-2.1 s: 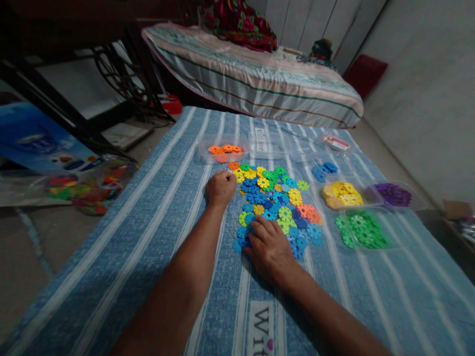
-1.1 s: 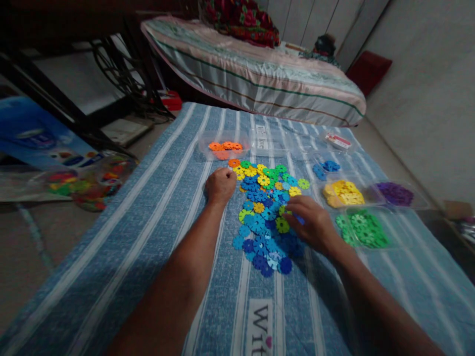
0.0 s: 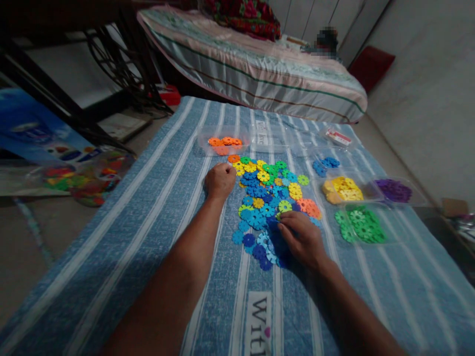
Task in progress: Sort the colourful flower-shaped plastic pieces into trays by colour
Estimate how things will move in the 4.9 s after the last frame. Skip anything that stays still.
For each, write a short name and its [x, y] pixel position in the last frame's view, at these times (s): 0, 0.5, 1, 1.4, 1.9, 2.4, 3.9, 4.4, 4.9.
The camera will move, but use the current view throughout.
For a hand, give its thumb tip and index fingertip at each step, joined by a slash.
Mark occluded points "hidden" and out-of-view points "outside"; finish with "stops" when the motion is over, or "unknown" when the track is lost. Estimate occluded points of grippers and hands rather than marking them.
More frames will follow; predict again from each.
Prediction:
blue flower-shaped piece: [274, 223] [330, 161] [330, 161] [330, 161] [330, 161] hidden hidden hidden hidden
blue flower-shaped piece: hidden hidden hidden hidden [274, 227] [336, 155] stops
blue flower-shaped piece: hidden hidden hidden hidden hidden [294, 227] [293, 234] [333, 161] [333, 161]
right hand: [281, 226]/[277, 227] [330, 165]/[330, 166] [273, 253]/[274, 238] [268, 253]/[269, 239] [277, 235]/[273, 236] [331, 177]/[328, 179] [302, 232]/[296, 234] [339, 173]/[335, 174] [288, 244]/[285, 229]

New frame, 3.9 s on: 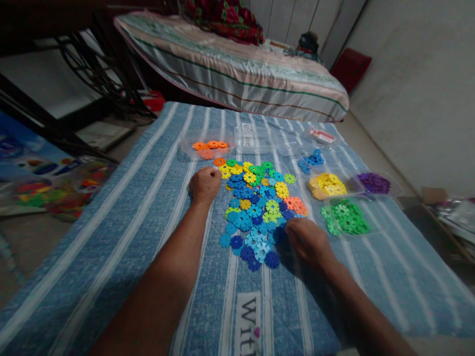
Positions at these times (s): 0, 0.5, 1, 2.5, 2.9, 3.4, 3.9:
blue flower-shaped piece: [281, 233] [314, 160] [314, 160] hidden hidden hidden hidden
right hand: [289, 231]/[283, 234] [319, 171]/[316, 172] [277, 244]/[274, 230] [328, 163]/[327, 159] [296, 223]/[292, 225] [289, 231]/[288, 222] [291, 230]/[291, 232]

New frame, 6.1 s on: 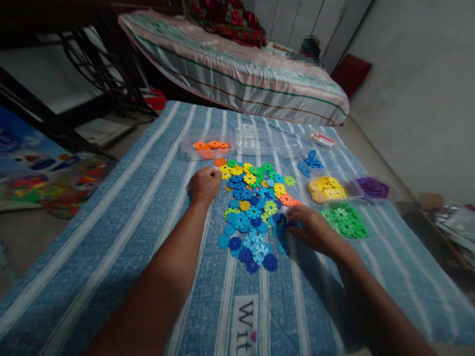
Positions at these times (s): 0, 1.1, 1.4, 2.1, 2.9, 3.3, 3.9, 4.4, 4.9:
orange flower-shaped piece: [295, 204] [295, 205] [287, 207] [284, 215] stops
left hand: [216, 173]/[218, 176] [215, 173]/[217, 174] [216, 173]/[218, 175] [217, 173]/[219, 174] [217, 174]/[219, 176] [218, 177]/[220, 179] [220, 183]/[223, 186] stops
right hand: [289, 228]/[287, 230] [290, 205]/[288, 206] [282, 213]/[281, 207] [282, 224]/[279, 218] [251, 267]/[243, 260] [255, 263]/[247, 260] stops

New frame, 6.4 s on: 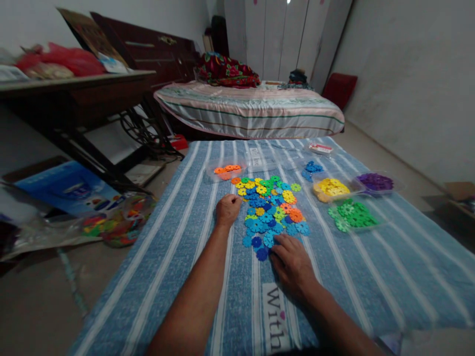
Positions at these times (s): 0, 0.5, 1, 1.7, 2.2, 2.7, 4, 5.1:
pale blue flower-shaped piece: hidden hidden hidden hidden hidden [297, 198] [299, 225] [299, 225]
left hand: [239, 198]/[241, 202] [239, 199]/[241, 203] [239, 200]/[241, 204] [238, 200]/[241, 203] [239, 200]/[241, 204] [238, 201]/[240, 205] [263, 194]/[263, 193] [303, 186]/[305, 190]
right hand: [274, 255]/[269, 255] [274, 255]/[269, 254] [274, 254]/[269, 254] [274, 253]/[268, 252] [272, 252]/[268, 254] [293, 197]/[290, 201] [296, 193]/[292, 197] [294, 192]/[292, 197]

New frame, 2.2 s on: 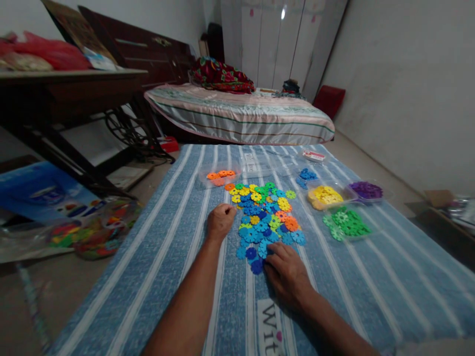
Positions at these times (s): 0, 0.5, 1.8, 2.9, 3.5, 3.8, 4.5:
pale blue flower-shaped piece: hidden [294, 207] [295, 234] stops
left hand: [233, 208]/[236, 211] [233, 208]/[235, 213] [259, 202]/[259, 200] [299, 194]/[301, 198] [259, 191]/[259, 192] [259, 187]/[258, 190] unknown
right hand: [268, 264]/[264, 267] [290, 205]/[287, 209] [292, 200]/[288, 204] stops

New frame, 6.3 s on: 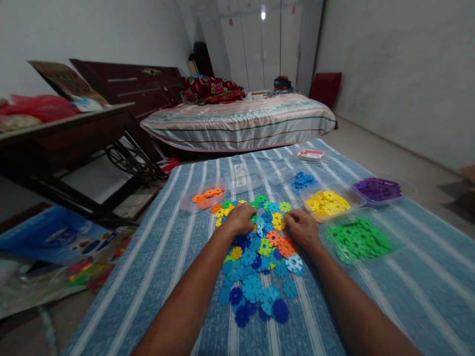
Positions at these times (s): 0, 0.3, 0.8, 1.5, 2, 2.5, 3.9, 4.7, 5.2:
left hand: [249, 225]/[256, 219] [249, 227]/[252, 224] [250, 212]/[245, 215] [278, 211]/[281, 213] [265, 225]/[266, 217] [260, 225]/[260, 218] [261, 211]/[261, 214] [264, 226]/[265, 222] [266, 216]/[262, 217]

